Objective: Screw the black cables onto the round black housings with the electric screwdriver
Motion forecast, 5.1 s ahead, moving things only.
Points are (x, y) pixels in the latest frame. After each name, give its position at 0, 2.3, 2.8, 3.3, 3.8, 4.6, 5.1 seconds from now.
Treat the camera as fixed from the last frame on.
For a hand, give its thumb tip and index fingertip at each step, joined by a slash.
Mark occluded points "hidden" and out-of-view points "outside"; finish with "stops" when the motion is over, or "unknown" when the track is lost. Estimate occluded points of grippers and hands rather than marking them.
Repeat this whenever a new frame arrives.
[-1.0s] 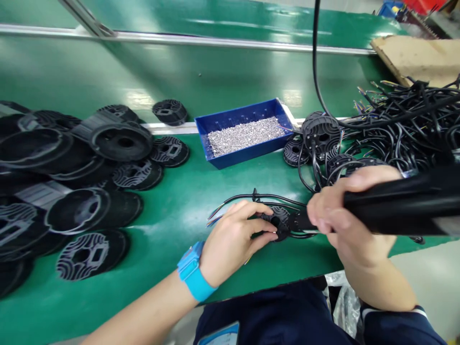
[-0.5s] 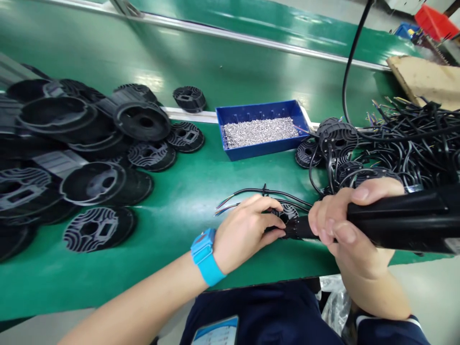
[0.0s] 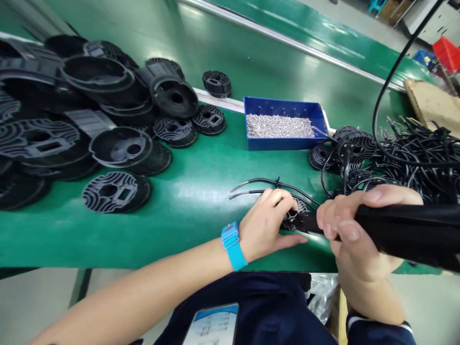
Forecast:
black electric screwdriver: (392, 228) hidden hidden hidden (448, 211) (422, 185) (416, 267)
round black housing: (292, 213) (286, 214) (286, 214) (286, 214) (289, 217) (285, 224) (290, 223)
left hand: (303, 235)/(296, 212) (284, 132)/(270, 123) (277, 119)/(266, 120) (295, 204)/(304, 183) (297, 206)/(308, 184) (290, 242)/(303, 215) (287, 241)/(297, 203)

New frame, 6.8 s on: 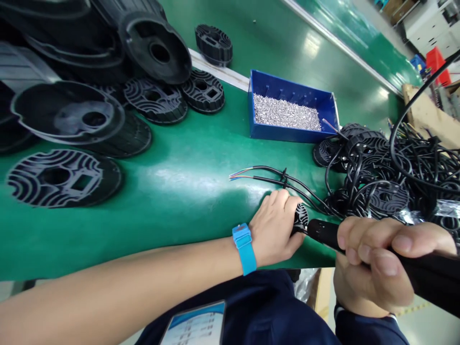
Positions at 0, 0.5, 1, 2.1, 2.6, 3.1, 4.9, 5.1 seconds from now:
black electric screwdriver: (399, 266) (443, 283) (358, 242) (449, 231) outside outside hidden (374, 299)
round black housing: (297, 218) (314, 235) hidden (313, 235) (309, 234) (310, 239) (295, 225) (295, 224)
left hand: (299, 231)/(302, 208) (307, 155)/(300, 157) unknown
right hand: (371, 248)/(405, 253) (341, 244)/(390, 215) (330, 287)/(327, 224) (386, 230)/(390, 207) outside outside unknown

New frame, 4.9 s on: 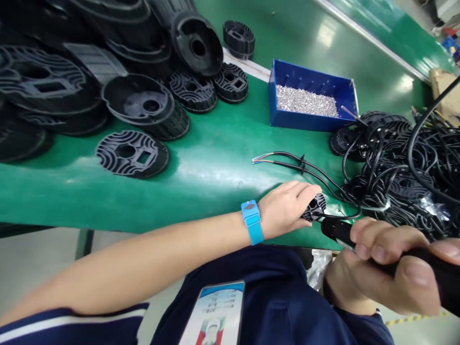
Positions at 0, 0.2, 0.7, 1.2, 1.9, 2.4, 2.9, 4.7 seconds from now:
black electric screwdriver: hidden (394, 259) (421, 275) outside outside hidden hidden outside
round black housing: (313, 206) (313, 205) (312, 205) (311, 205) (325, 209) (325, 209) (325, 209) (315, 206)
small silver screw: hidden hidden hidden hidden hidden (326, 178) (341, 248) hidden
left hand: (314, 228)/(321, 194) (314, 226)/(320, 193) (313, 226)/(320, 194) (305, 226)/(315, 197) (303, 98)/(292, 102) (335, 175)/(320, 164) (324, 238)/(340, 236) (312, 223)/(323, 198)

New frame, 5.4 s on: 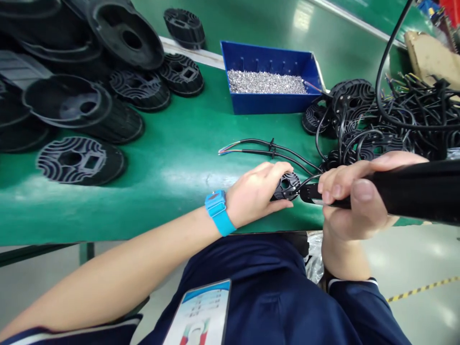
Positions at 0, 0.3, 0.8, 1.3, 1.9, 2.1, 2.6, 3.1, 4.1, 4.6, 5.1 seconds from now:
black electric screwdriver: (395, 192) (409, 192) (408, 123) (456, 135) (451, 142) (449, 143) outside outside (320, 169) (338, 173) (353, 174)
round black housing: (286, 186) (286, 186) (297, 204) (305, 214) (305, 210) (303, 210) (314, 110) (402, 112) (407, 110) stops
round black housing: (126, 35) (126, 35) (126, 35) (126, 35) (126, 35) (126, 35) (126, 35) (126, 35) (126, 35) (129, 39) (191, 181)
black cable with coloured wire ends: (310, 178) (310, 178) (310, 181) (320, 187) (323, 182) (322, 183) (327, 146) hidden hidden hidden hidden
black cable with coloured wire ends: (286, 158) (286, 158) (286, 158) (286, 158) (286, 158) (286, 158) (286, 158) (286, 158) (287, 167) (296, 172) (304, 174)
left hand: (290, 204)/(292, 172) (290, 205)/(292, 174) (297, 217)/(294, 195) (297, 234)/(294, 208) (295, 238)/(287, 181) (296, 240)/(286, 180) (287, 133)/(310, 121) (373, 115)/(400, 125) (232, 162)/(232, 146) (125, 17)/(113, 16) (179, 199)/(197, 206)
right hand: (351, 177)/(379, 167) (355, 176)/(373, 172) (414, 104)/(384, 104) outside/(440, 112) outside/(457, 116) outside outside outside (300, 173)/(305, 161) (311, 174)/(316, 166) (318, 177)/(326, 169)

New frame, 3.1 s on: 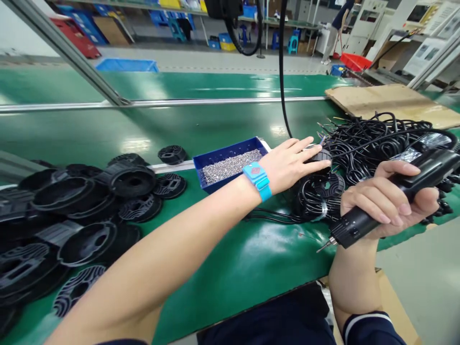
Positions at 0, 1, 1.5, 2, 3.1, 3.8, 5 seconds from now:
black electric screwdriver: (399, 192) (285, 218) (298, 217) (306, 216) (292, 234) (272, 252) hidden
round black housing: (134, 181) (134, 181) (131, 182) (176, 272) (232, 264) (252, 259) (265, 233)
black cable with coloured wire ends: (273, 219) (257, 226) (272, 224) (277, 225) (270, 247) hidden (284, 227)
left hand: (304, 164)/(327, 163) (201, 246)/(199, 233) (129, 173)/(123, 174) (166, 296)/(182, 297) (250, 280)/(227, 236) (268, 271)/(271, 245) (271, 241)/(266, 228)
right hand: (436, 191)/(420, 171) (268, 229)/(274, 213) (276, 226)/(283, 215) (281, 228)/(289, 216) (281, 248)/(283, 233) (291, 257)/(274, 242) unknown

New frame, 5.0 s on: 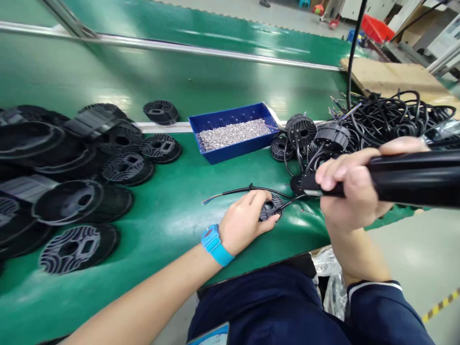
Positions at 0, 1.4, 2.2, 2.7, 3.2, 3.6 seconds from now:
black cable with coloured wire ends: (289, 202) (291, 217) stops
left hand: (274, 214)/(270, 202) (233, 138)/(230, 137) (241, 137)/(239, 140) (270, 213)/(273, 213) stops

